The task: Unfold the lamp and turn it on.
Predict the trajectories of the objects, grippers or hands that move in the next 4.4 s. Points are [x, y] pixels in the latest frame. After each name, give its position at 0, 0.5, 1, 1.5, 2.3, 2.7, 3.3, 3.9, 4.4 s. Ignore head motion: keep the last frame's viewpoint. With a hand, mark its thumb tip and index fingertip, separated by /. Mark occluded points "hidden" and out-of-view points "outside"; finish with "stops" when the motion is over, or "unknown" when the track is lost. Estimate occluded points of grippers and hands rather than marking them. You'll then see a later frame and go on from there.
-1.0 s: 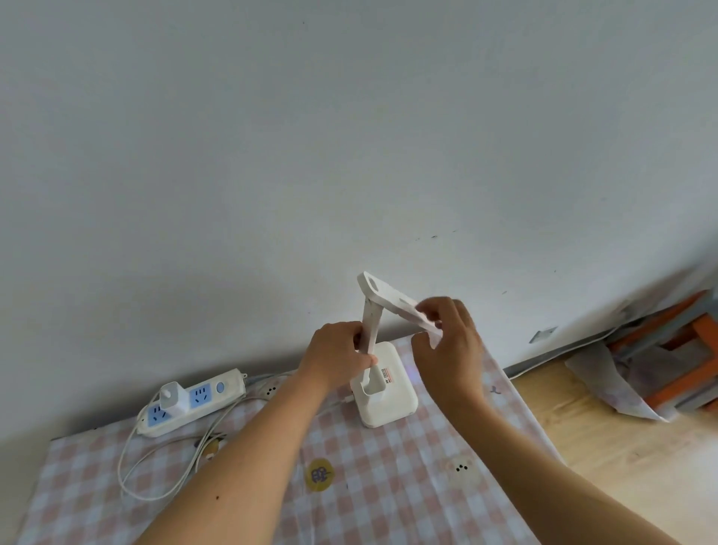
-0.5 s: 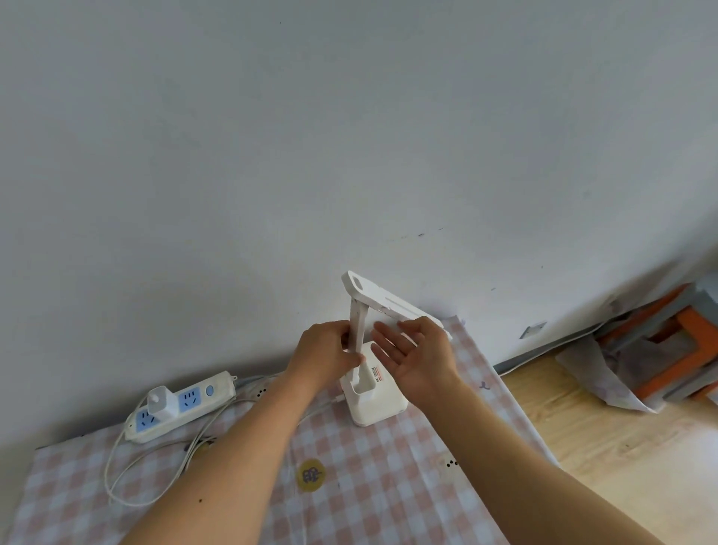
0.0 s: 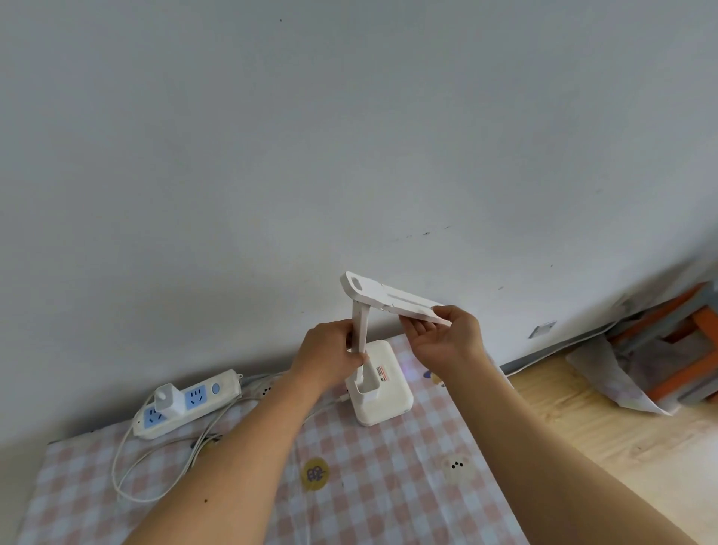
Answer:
left hand: [364, 355]/[359, 347] [366, 354]/[359, 344] [367, 354]/[360, 344] [376, 345]/[364, 339] [372, 328]/[356, 337] [362, 333]/[349, 340] [366, 334]/[353, 338] [355, 386]/[344, 343] [361, 385]/[352, 347]
right hand: [425, 312]/[413, 301] [443, 280]/[445, 267] [448, 267]/[448, 250] [426, 347]/[407, 318] [393, 396]/[373, 355] [390, 398]/[372, 357] [383, 392]/[378, 354] [400, 388]/[387, 362] [395, 387]/[383, 357]

